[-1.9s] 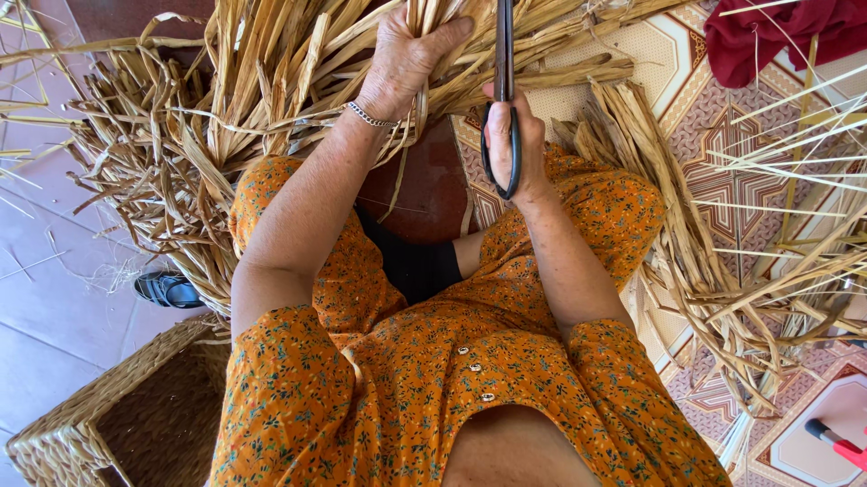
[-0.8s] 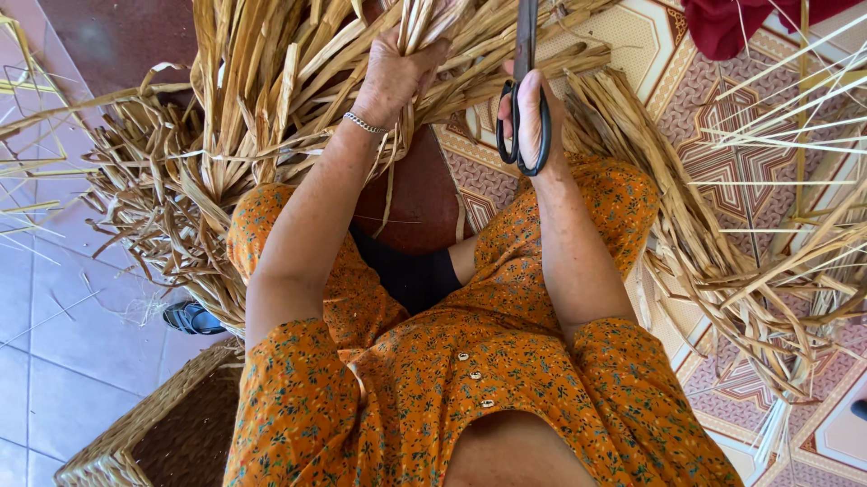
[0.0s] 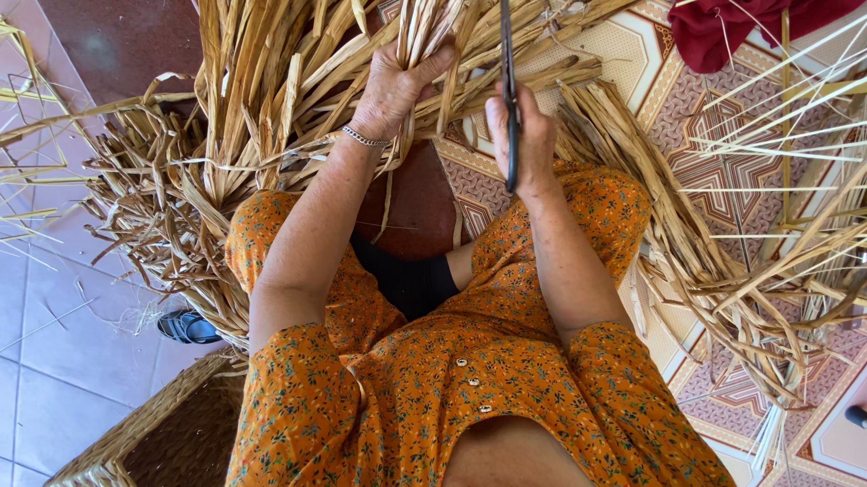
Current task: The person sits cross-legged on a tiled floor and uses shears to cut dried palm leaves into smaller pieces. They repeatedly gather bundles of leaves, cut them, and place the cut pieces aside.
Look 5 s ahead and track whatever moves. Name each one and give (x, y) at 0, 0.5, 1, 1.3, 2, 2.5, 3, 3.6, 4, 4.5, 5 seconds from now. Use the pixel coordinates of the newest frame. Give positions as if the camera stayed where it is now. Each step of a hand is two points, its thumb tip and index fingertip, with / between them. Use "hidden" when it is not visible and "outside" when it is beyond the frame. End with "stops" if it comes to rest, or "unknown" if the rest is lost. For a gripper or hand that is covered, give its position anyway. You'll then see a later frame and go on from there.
black-handled metal shears: (511, 97) (484, 109) (487, 109) (487, 106) (579, 91) (519, 92) (504, 99) (573, 85) (589, 89) (495, 104) (496, 104)
thick bundle of dried leaves: (421, 41) (414, 39) (419, 42) (417, 42) (474, 45) (413, 34) (424, 50) (449, 49) (491, 67) (416, 48) (411, 46)
left hand: (450, 59)/(450, 51) (442, 52)/(443, 53) (444, 46)/(448, 51) (445, 50)/(447, 57) (476, 60)/(463, 49) (438, 48)/(440, 49) (451, 66)/(455, 65) (469, 63)/(472, 51) (504, 86)/(486, 81) (452, 64)/(450, 66) (443, 66)/(447, 64)
right hand: (496, 102)/(500, 89) (483, 116)/(472, 109) (487, 112)/(471, 117) (488, 113)/(473, 108) (608, 77)/(556, 76) (520, 93)/(506, 77) (502, 105)/(492, 91) (592, 76)/(551, 68) (615, 76)/(569, 73) (499, 109)/(481, 96) (498, 106)/(483, 97)

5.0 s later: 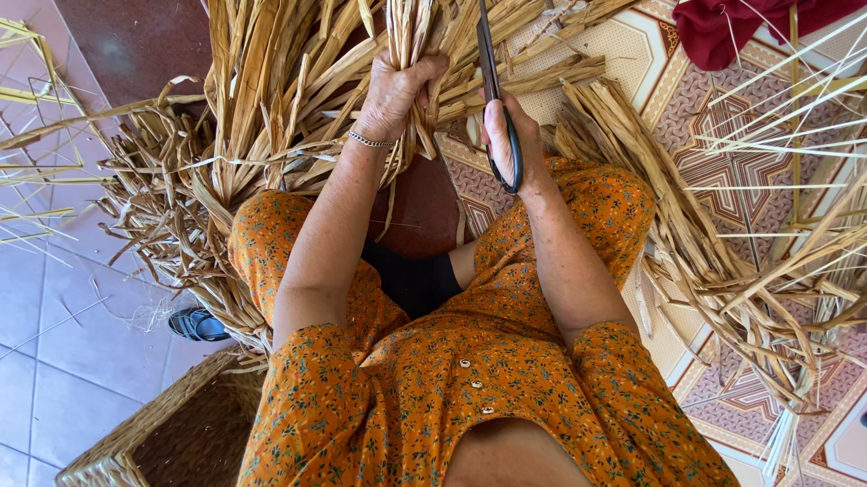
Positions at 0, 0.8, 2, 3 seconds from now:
black-handled metal shears: (493, 100) (485, 113) (507, 89) (492, 112)
thick bundle of dried leaves: (408, 43) (423, 47) (381, 26) (427, 37)
left hand: (441, 63)/(444, 61) (454, 65)/(451, 69) (399, 49)/(407, 31) (453, 55)/(448, 32)
right hand: (494, 103)/(480, 94) (477, 119)/(477, 119) (509, 93)/(489, 90) (480, 128)/(488, 102)

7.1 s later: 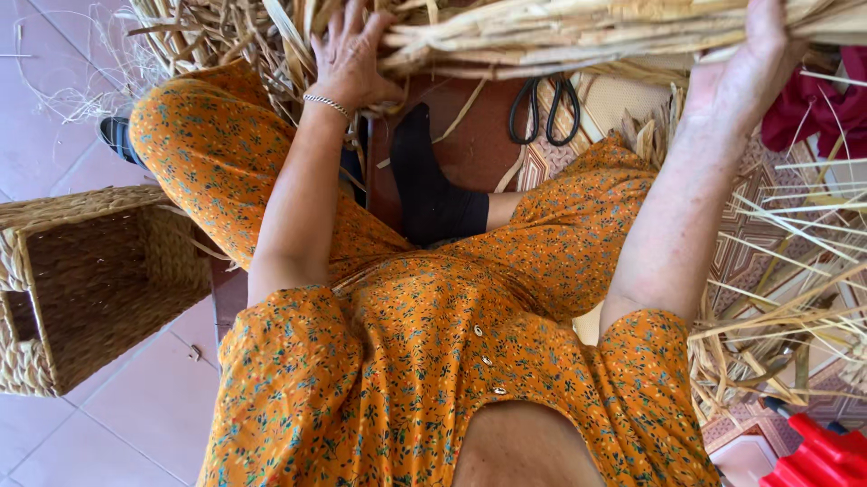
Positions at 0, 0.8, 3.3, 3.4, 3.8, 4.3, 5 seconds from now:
thick bundle of dried leaves: (555, 38) (545, 44) hidden outside outside outside outside
left hand: (394, 80)/(392, 9) (286, 12)/(281, 9) unknown

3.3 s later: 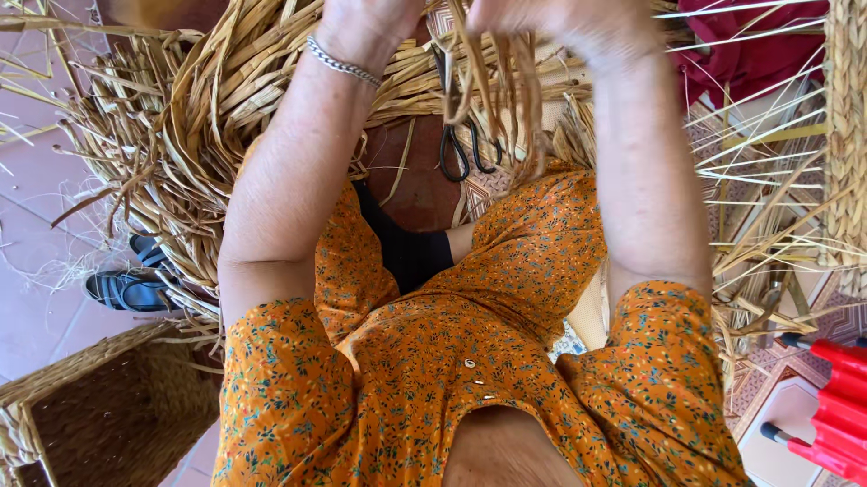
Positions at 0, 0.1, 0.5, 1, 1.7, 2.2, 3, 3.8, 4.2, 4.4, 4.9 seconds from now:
black-handled metal shears: (461, 122) (461, 122) (461, 122) (461, 122) (461, 122) (467, 113) (542, 126) (542, 132) (577, 147) (575, 152) (569, 134)
thick bundle of dried leaves: hidden (476, 39) (416, 10) (425, 45) (341, 78) stops
small bunch of dried leaves: hidden hidden hidden hidden outside outside (495, 27) (507, 47) outside outside (496, 19)

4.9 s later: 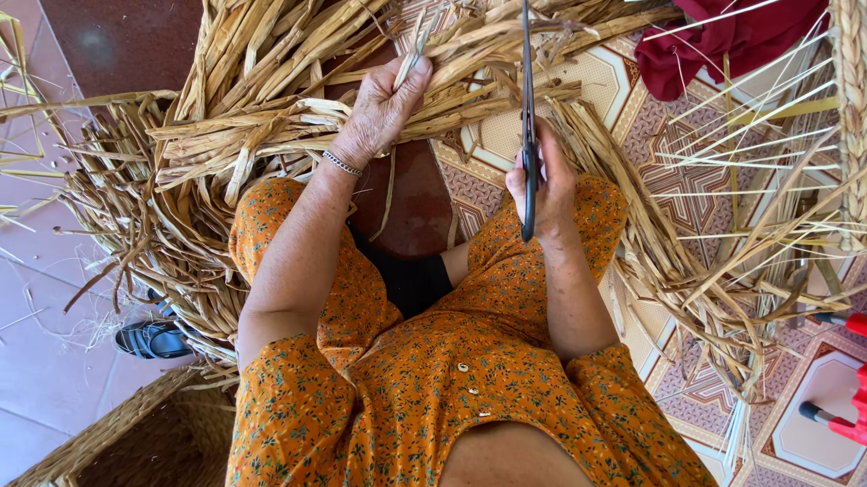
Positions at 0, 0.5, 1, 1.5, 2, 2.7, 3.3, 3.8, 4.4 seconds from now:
black-handled metal shears: (528, 138) (556, 138) (571, 140) (546, 138) (559, 132) (558, 156) (511, 148) (531, 149) (581, 140)
small bunch of dried leaves: (440, 47) (434, 45) (439, 71) (441, 84) (435, 85) (388, 24) (398, 46) (393, 39) (373, 20)
left hand: (429, 67)/(431, 90) (423, 63)/(419, 86) (430, 90)/(436, 69) (437, 102)/(443, 82) (430, 103)/(438, 81) (360, 30)/(369, 63) (376, 54)/(373, 88) (368, 47)/(366, 78) (350, 24)/(371, 54)
right hand: (510, 168)/(534, 116) (555, 166)/(544, 125) (555, 172)/(567, 120) (527, 163)/(534, 130) (565, 158)/(538, 118) (570, 194)/(533, 144) (524, 177)/(489, 144) (570, 182)/(500, 143) (595, 166)/(550, 125)

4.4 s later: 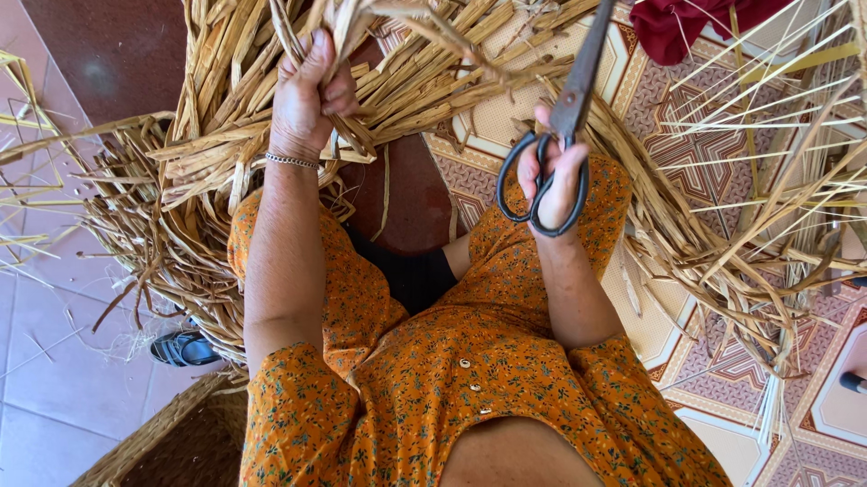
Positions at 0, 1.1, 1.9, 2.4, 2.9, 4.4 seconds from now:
black-handled metal shears: (565, 129) (476, 145) (495, 146) (466, 149) (414, 170) (429, 120)
small bunch of dried leaves: (345, 24) (353, 34) (336, 33) (336, 43) (421, 39) hidden
long sheaf of trimmed dried leaves: (653, 203) (653, 203) (653, 203) (653, 203) (653, 203) (670, 221)
left hand: (322, 32)/(348, 59) (334, 36)/(339, 72) (311, 31)/(333, 63) (360, 59)/(353, 41) (413, 92)/(407, 81) (497, 125)/(505, 77)
right hand: (585, 152)/(537, 112) (493, 159)/(459, 140) (519, 163)/(477, 141) (451, 165)/(462, 155) (403, 178)/(417, 139) (758, 285)/(731, 272)

